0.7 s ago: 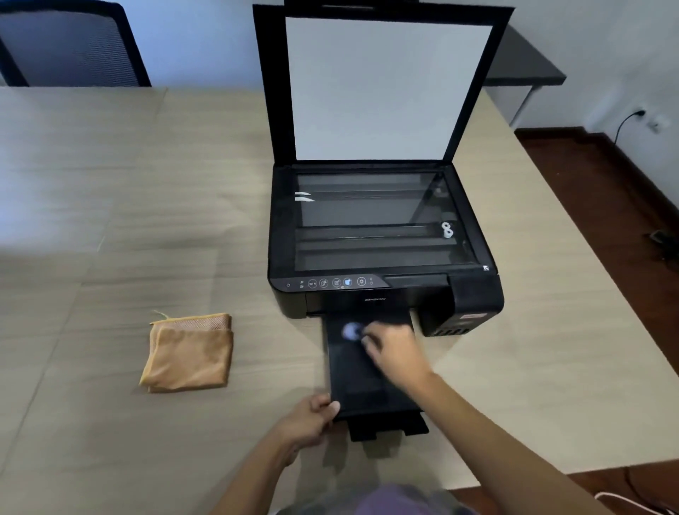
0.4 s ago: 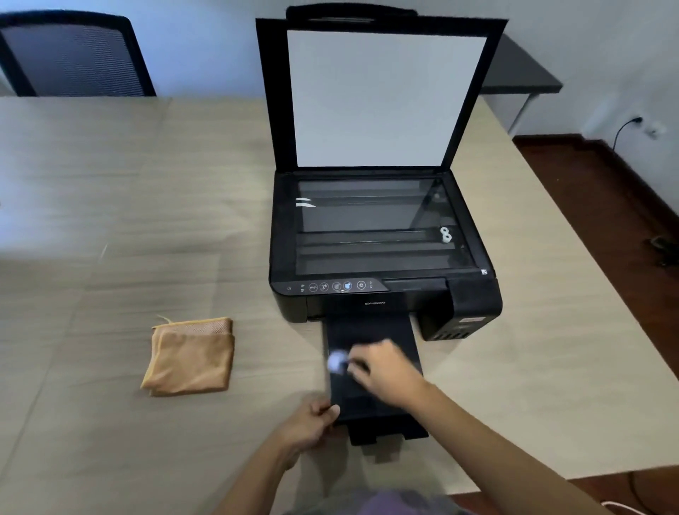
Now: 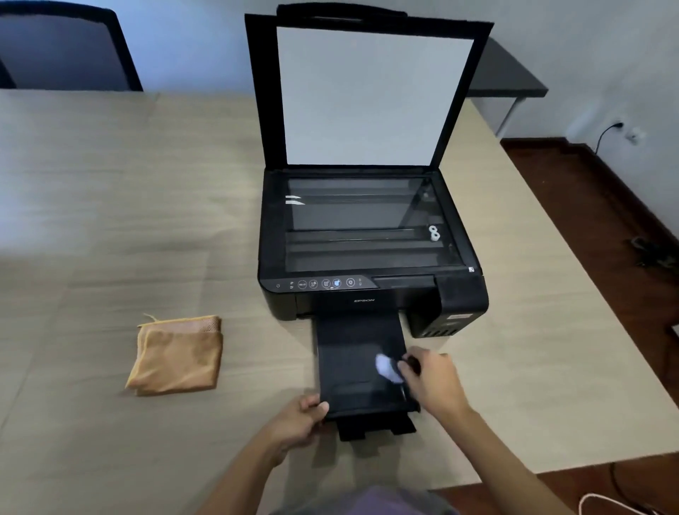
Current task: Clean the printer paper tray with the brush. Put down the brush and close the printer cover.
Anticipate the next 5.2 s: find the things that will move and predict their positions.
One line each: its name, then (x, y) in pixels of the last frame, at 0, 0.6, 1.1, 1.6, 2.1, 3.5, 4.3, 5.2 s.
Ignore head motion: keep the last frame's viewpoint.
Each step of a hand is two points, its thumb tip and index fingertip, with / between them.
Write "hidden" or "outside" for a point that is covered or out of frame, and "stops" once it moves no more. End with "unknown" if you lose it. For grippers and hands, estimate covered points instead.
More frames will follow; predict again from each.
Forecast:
small black brush with pale bristles: (397, 367) (414, 380) (398, 324) (344, 422) (426, 409) (184, 427) (184, 427) hidden
black printer cover with white underside: (364, 93) (364, 93) (364, 93) (364, 93) (364, 93) (364, 93) (373, 113) (363, 220)
left hand: (326, 406)/(337, 411) (325, 408)/(332, 416) (325, 407)/(333, 415) (326, 408)/(333, 415) (326, 407)/(335, 407) (177, 256)/(152, 248) (252, 31)/(259, 57) (278, 275)/(282, 257)
right hand: (400, 368)/(405, 374) (410, 376)/(417, 385) (400, 323)/(404, 326) (351, 416)/(360, 422) (419, 391)/(422, 389) (414, 181)/(424, 195) (526, 28)/(484, 57) (472, 272)/(452, 263)

